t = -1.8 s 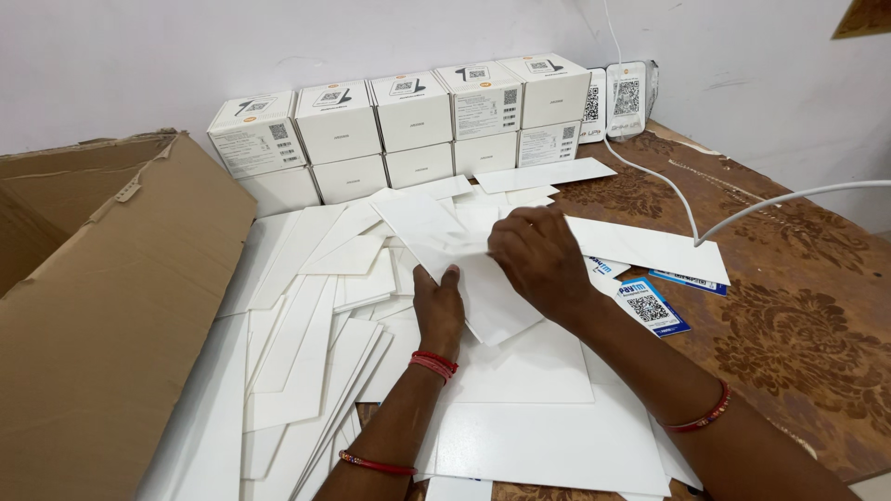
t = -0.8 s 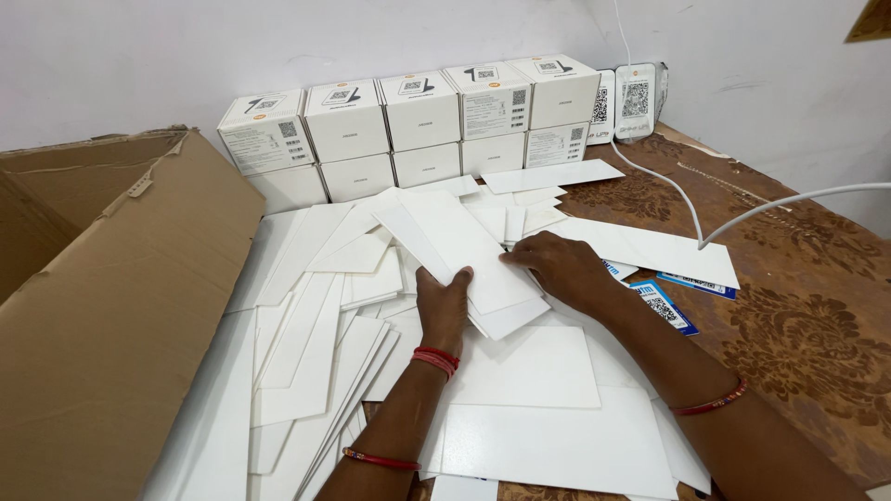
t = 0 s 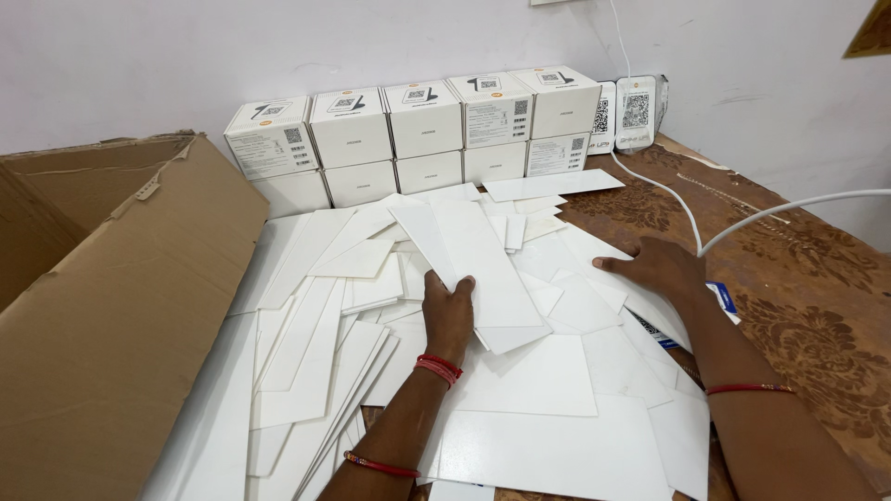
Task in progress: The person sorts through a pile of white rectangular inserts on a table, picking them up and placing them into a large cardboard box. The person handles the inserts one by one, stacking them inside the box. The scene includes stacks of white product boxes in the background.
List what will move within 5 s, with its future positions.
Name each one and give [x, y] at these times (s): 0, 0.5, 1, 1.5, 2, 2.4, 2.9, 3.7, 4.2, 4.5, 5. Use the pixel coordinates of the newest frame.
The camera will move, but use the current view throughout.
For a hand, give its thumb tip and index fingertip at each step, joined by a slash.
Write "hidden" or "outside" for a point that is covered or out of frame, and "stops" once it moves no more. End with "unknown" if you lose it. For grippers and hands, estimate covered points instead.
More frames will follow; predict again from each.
stack of white inserts: [469, 273] [469, 270] [470, 272] [470, 274] [470, 273] [472, 274] [470, 273] [498, 271] [462, 208] [478, 208] [469, 205]
white rectangular insert: [643, 284] [633, 282] [630, 273] [645, 261] [674, 243] [657, 237] [575, 255] [506, 268] hidden hidden hidden
left hand: [470, 279]/[458, 278] [469, 277]/[457, 275] [470, 278]/[459, 279] [469, 279]/[458, 283] [468, 277]/[458, 276] [470, 277]/[459, 279] [469, 277]/[460, 279] [477, 268]/[478, 267] [472, 258]/[449, 243] [458, 261]/[435, 248] [453, 265]/[418, 234]
right hand: [596, 266]/[637, 256] [614, 247]/[622, 255] [633, 233]/[639, 248] [663, 224]/[681, 238] [720, 222]/[716, 230] [694, 228]/[693, 225] [588, 229]/[583, 226] [520, 254]/[541, 245] [515, 228]/[487, 232] [490, 249]/[476, 253] [483, 272]/[477, 266]

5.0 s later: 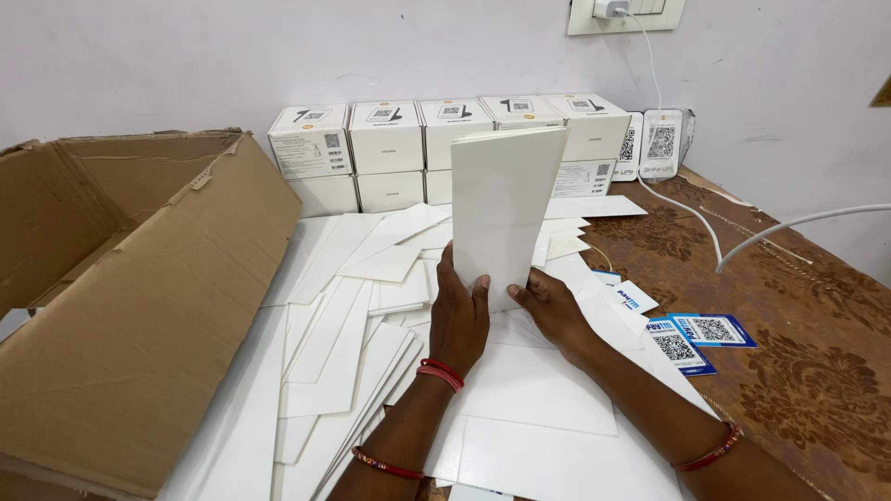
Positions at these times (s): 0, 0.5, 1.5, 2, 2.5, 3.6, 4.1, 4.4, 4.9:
stack of white inserts: [501, 220] [497, 210] [517, 216] [495, 233] [295, 279] outside [56, 349] [62, 359] outside
left hand: [483, 276]/[451, 244] [475, 277]/[454, 250] [486, 289]/[468, 266] [478, 300]/[461, 280] [367, 293]/[386, 246] outside/[9, 267] [31, 333]/[59, 331] [68, 330]/[82, 331] [112, 314]/[123, 326]
right hand: [510, 285]/[502, 279] [509, 290]/[507, 278] [516, 289]/[520, 279] [518, 285]/[527, 270] [479, 279]/[480, 253] [11, 252]/[58, 256] [3, 253]/[19, 257] stops

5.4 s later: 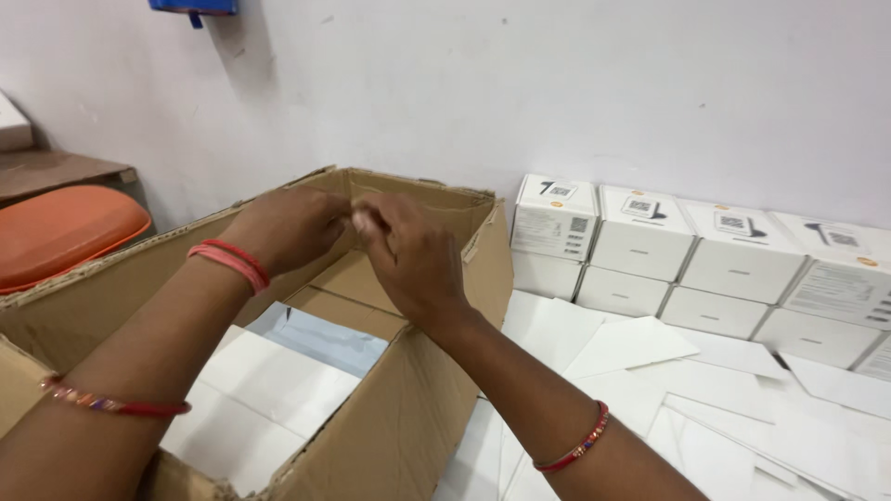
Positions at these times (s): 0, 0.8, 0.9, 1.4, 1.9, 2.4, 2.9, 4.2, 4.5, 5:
left hand: [340, 223]/[344, 228] outside/[478, 481] outside/[515, 482] outside outside outside outside [670, 460]/[696, 441] [671, 464]/[694, 440] [686, 467]/[692, 443]
right hand: [364, 226]/[368, 211] outside outside outside outside outside outside outside outside outside

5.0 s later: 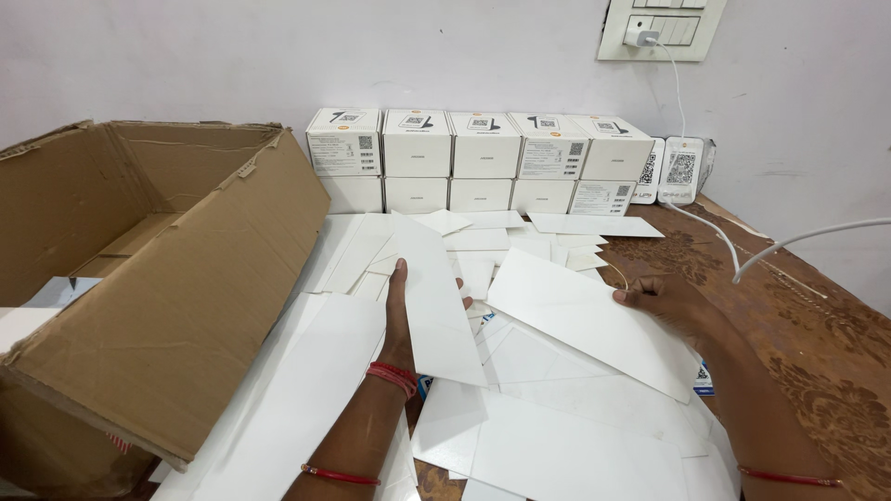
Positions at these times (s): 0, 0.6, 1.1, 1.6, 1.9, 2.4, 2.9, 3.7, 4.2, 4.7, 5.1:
white rectangular insert: [436, 301] [457, 308] [477, 317] [474, 306] [488, 268] [505, 262] [523, 252] [510, 279] [522, 276] [520, 271] [498, 275]
white rectangular insert: [592, 321] [559, 290] [481, 317] hidden hidden hidden hidden hidden hidden hidden hidden
white rectangular insert: hidden hidden hidden hidden hidden hidden hidden [327, 391] [356, 384] [418, 322] [382, 273]
left hand: [401, 262]/[431, 264] [426, 268]/[461, 278] [471, 282]/[463, 268] [487, 289]/[445, 255] [515, 303]/[466, 244] [506, 307]/[506, 292] [482, 283]/[494, 289] [459, 335]/[428, 290] [506, 381]/[486, 331] [483, 287]/[451, 246] [344, 192]/[289, 149]
right hand: [612, 293]/[633, 310] [566, 286]/[548, 292] [493, 337]/[499, 314] [504, 366]/[493, 302] [497, 378]/[519, 271] [506, 344]/[536, 272] [535, 304]/[526, 294] [533, 302]/[531, 302] [544, 297]/[539, 300] [541, 294]/[536, 294] [524, 301]/[517, 301]

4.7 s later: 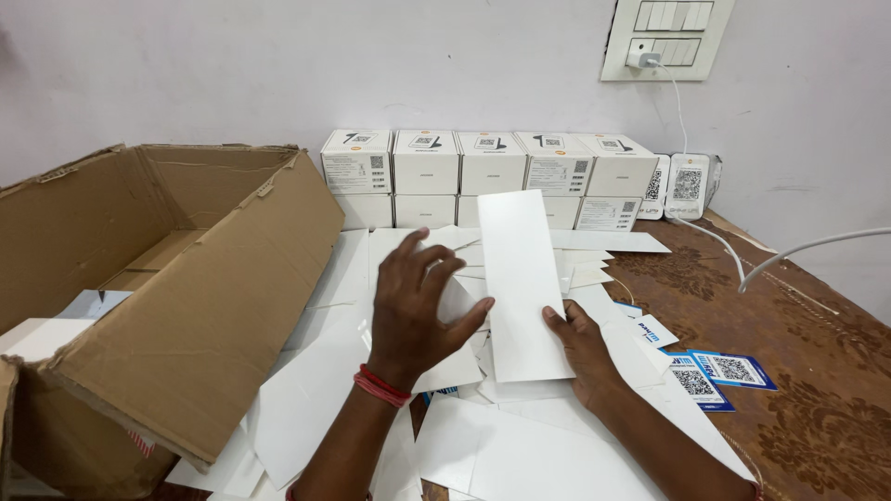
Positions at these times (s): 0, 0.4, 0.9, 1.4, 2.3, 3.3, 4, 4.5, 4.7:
white rectangular insert: [523, 285] [503, 290] [508, 290] [520, 297] [536, 269] [547, 262] [532, 265] [537, 292] [544, 291]
white rectangular insert: [425, 334] [391, 287] [443, 250] [461, 282] hidden hidden hidden hidden hidden
white rectangular insert: hidden [353, 375] [353, 375] [353, 375] [353, 375] [381, 366] [450, 275] [541, 273] [549, 278]
left hand: [486, 301]/[456, 262] [357, 215]/[308, 175] [479, 295]/[474, 290] [487, 300]/[478, 290] [506, 322]/[487, 297] [478, 360]/[469, 295] [496, 292]/[414, 241] [522, 335]/[469, 282] [529, 341]/[477, 287]
right hand: [544, 308]/[540, 308] [527, 314]/[521, 315] [529, 315]/[526, 309] [548, 311]/[537, 315] [530, 312]/[531, 300] [531, 316]/[530, 327] [520, 324]/[519, 333] [508, 353]/[527, 358] [507, 365]/[533, 373]

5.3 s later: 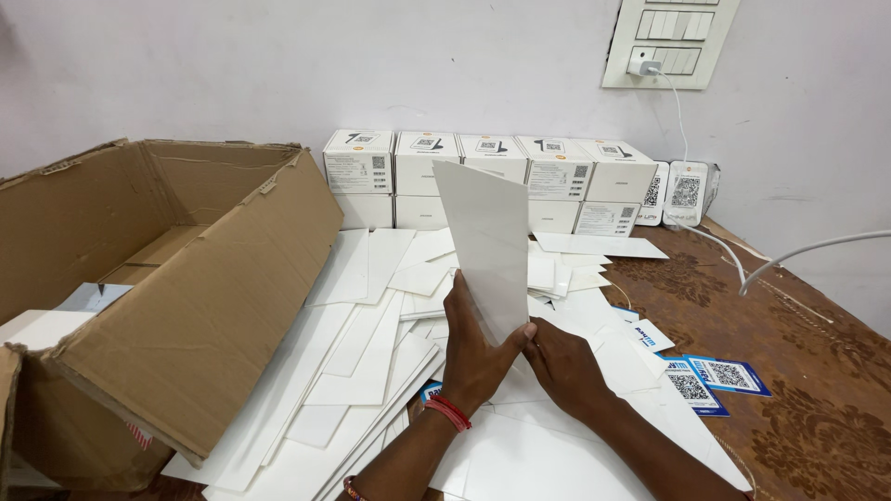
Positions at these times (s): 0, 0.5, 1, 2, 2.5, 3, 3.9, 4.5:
white rectangular insert: [494, 264] [497, 265] [487, 271] [467, 345] [523, 282] [524, 285] [551, 300] [540, 303]
white rectangular insert: hidden hidden hidden [363, 284] [371, 285] [383, 286] [421, 297] [442, 295]
left hand: [535, 329]/[457, 269] [540, 329]/[456, 279] [541, 339]/[476, 291] [414, 312]/[376, 291] [422, 318]/[391, 284] [410, 329]/[411, 326] [484, 320]/[476, 312] [440, 309]/[403, 282]
right hand: [522, 338]/[528, 344] [512, 364]/[520, 355] [518, 358]/[520, 343] [502, 348]/[501, 328] [519, 328]/[533, 351] [518, 327]/[529, 349] [553, 308]/[548, 316] [548, 309]/[543, 317]

